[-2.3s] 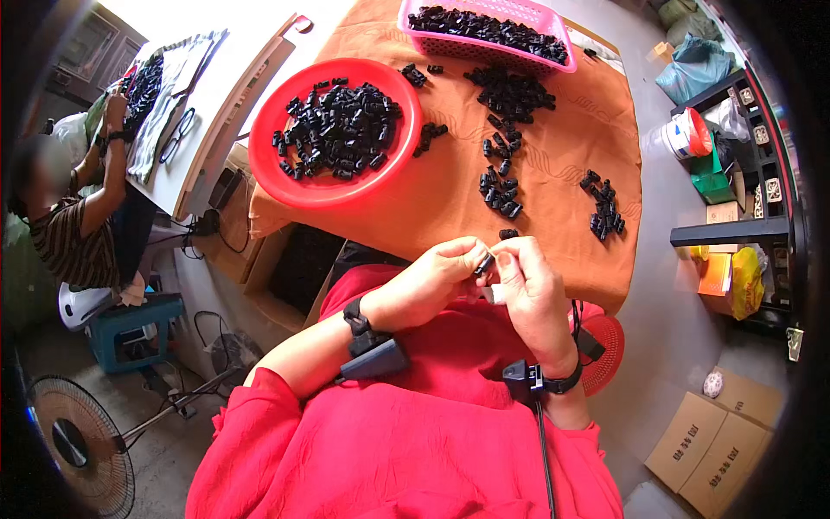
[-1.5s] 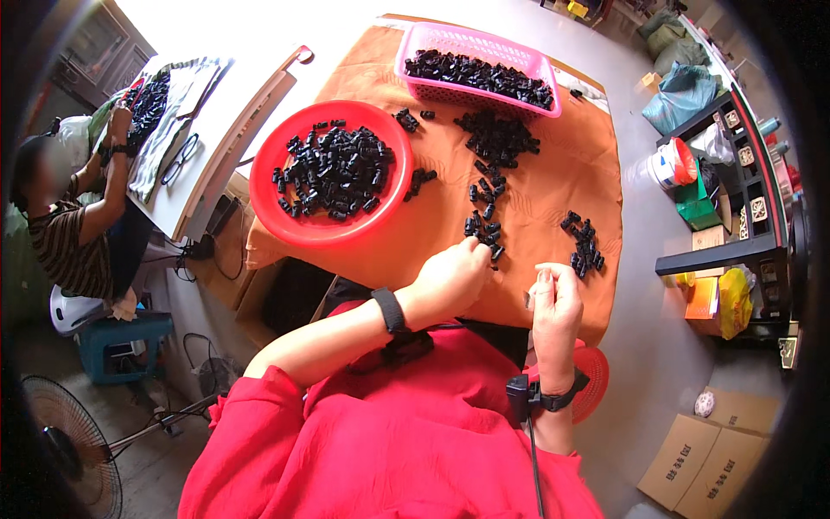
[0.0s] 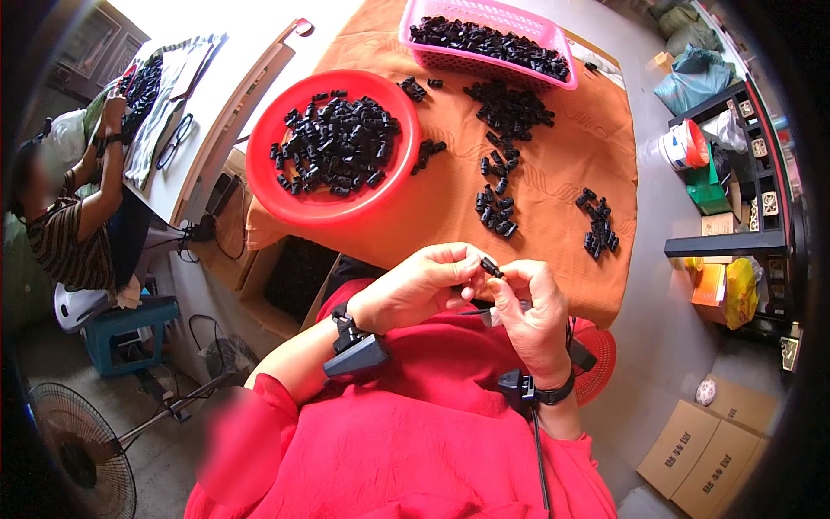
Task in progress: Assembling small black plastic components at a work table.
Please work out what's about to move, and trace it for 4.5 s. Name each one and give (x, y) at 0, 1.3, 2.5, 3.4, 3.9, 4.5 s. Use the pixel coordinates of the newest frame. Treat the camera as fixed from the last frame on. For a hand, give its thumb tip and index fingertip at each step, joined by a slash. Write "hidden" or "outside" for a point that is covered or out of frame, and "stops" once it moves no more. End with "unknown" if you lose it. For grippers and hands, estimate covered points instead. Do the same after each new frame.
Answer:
small flat metal blade: (494, 315) (486, 301) (486, 294) (484, 299) (485, 296) (509, 289)
small black plastic part: (492, 267) (482, 281) stops
right hand: (495, 283)/(505, 272) (497, 272)/(500, 265) (498, 269)/(502, 257) (500, 269)/(500, 260) (500, 268)/(501, 258) (516, 261)/(518, 252)

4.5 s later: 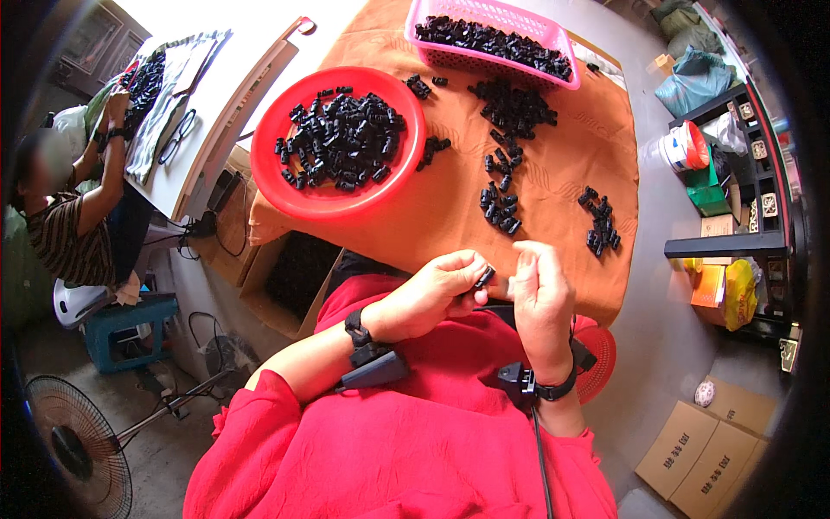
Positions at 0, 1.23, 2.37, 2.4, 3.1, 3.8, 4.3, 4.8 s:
heap of black plastic parts: (515, 108) (515, 108) (520, 115) (519, 115) (512, 123) (503, 127) (501, 155) (500, 176)
left hand: (482, 263)/(487, 278) (343, 129)/(332, 109) (500, 111)/(492, 93) (501, 110)/(493, 93) (497, 104)/(490, 96) (482, 102)/(489, 92) (465, 138)/(479, 127) (490, 150)/(494, 141)
right hand: (520, 258)/(522, 249) (508, 261)/(508, 260) (542, 118)/(542, 110) (540, 117)/(541, 110) (528, 118)/(523, 112) (525, 119)/(511, 103) (533, 144)/(516, 129) (532, 170)/(514, 146)

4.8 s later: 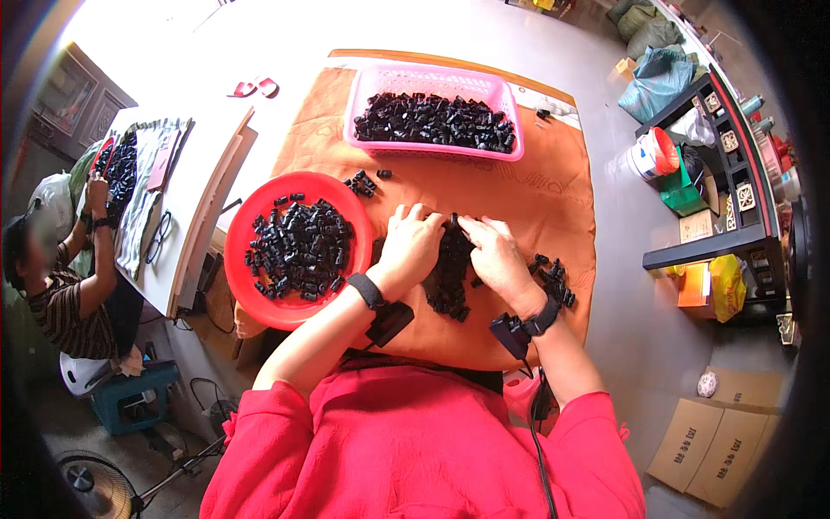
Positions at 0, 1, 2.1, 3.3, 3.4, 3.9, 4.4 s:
small flat metal blade: hidden hidden (510, 305) (477, 372) (475, 373) (487, 368) (462, 373)
left hand: (439, 231)/(443, 220) (452, 333)/(468, 318) (438, 317)/(440, 312) (431, 364)/(439, 366) stops
right hand: (481, 244)/(463, 223) (514, 275)/(505, 254) (500, 301)/(489, 290) (447, 375)/(444, 362) (447, 373)/(442, 360) (463, 363)/(460, 343) (439, 370)/(444, 363)

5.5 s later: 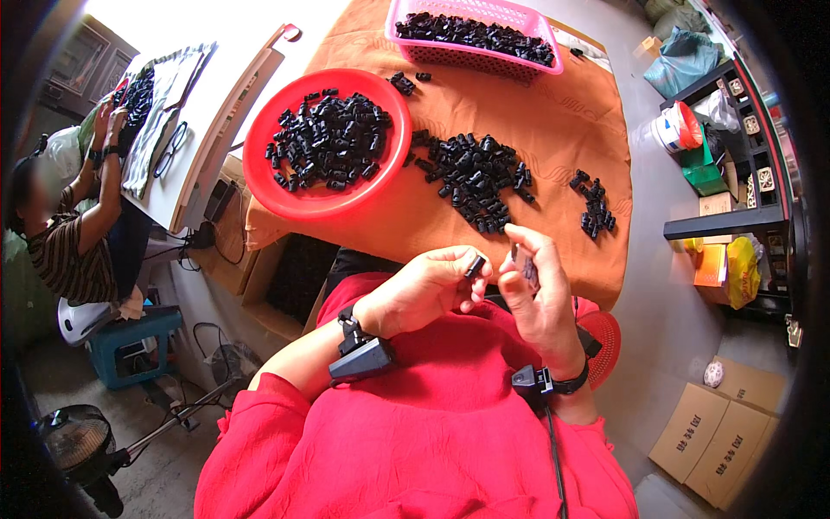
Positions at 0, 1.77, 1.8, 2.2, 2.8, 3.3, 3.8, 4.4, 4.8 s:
small flat metal blade: (524, 265) (562, 234) (571, 230) (571, 225) (557, 230) (557, 237) (529, 245) (509, 276) (522, 273)
small black plastic part: hidden hidden hidden hidden hidden (497, 224) (484, 255) (482, 273) (493, 264)
left hand: (475, 260)/(483, 271) (476, 267)/(489, 266) (476, 268)/(488, 269) (485, 264)/(488, 257) (494, 236)/(500, 224) (493, 215)/(497, 228) (475, 251)/(498, 246) (474, 259)/(486, 258) (474, 260)/(494, 258)
right hand: (504, 266)/(507, 250) (538, 234)/(554, 226) (554, 223)/(570, 218) (559, 224)/(571, 213) (547, 233)/(557, 225) (543, 236)/(550, 226) (530, 251)/(522, 237) (487, 279)/(491, 266) (494, 274)/(505, 259)

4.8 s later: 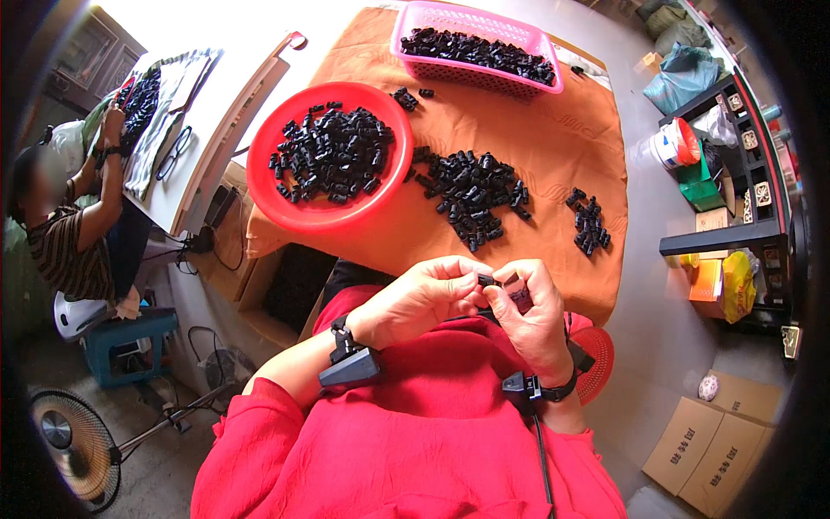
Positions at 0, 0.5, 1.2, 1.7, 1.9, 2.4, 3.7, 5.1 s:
small flat metal blade: (516, 289) (516, 284) (509, 274) (512, 277) (514, 277) (527, 267) (524, 274) (511, 289)
small black plastic part: (488, 280) (484, 284) (479, 288) (480, 292) (478, 291) (470, 268) hidden hidden
left hand: (470, 276)/(489, 274) (468, 275)/(481, 286) (471, 279)/(481, 291) (473, 283)/(481, 296) (472, 283)/(480, 296) (459, 260)/(478, 265) (473, 264)/(488, 277) (473, 271)/(477, 284)
right hand: (488, 290)/(499, 276) (491, 285)/(496, 280) (489, 277)/(490, 282) (491, 281)/(491, 285) (493, 280)/(490, 284) (503, 264)/(504, 268) (499, 274)/(497, 270) (486, 278)/(488, 281)

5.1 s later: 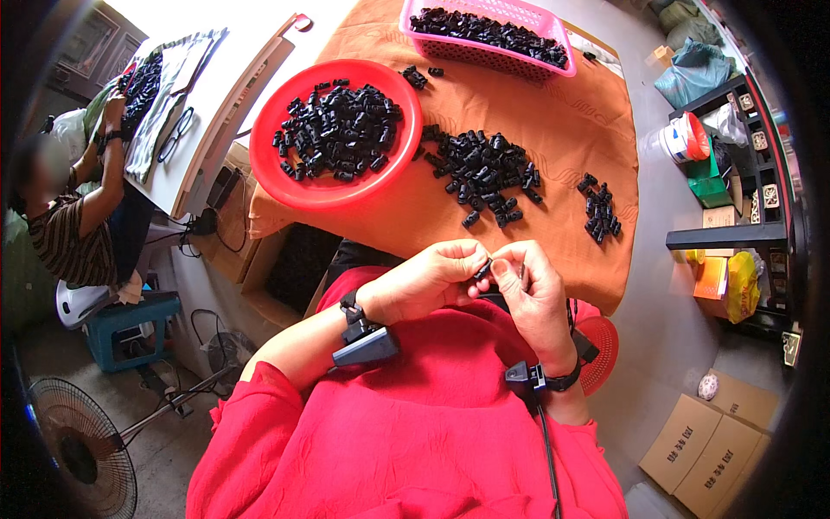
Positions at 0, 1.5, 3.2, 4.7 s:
small flat metal blade: (521, 274) (540, 262) (524, 274) (527, 248)
small black plastic part: (471, 219) (493, 241) (487, 271) (481, 259)
left hand: (483, 254)/(486, 268) (485, 235)/(488, 249) (480, 262)/(488, 278) (474, 240)/(486, 263)
right hand: (496, 262)/(498, 264) (511, 252)/(517, 242) (500, 261)/(500, 266) (526, 255)/(526, 244)

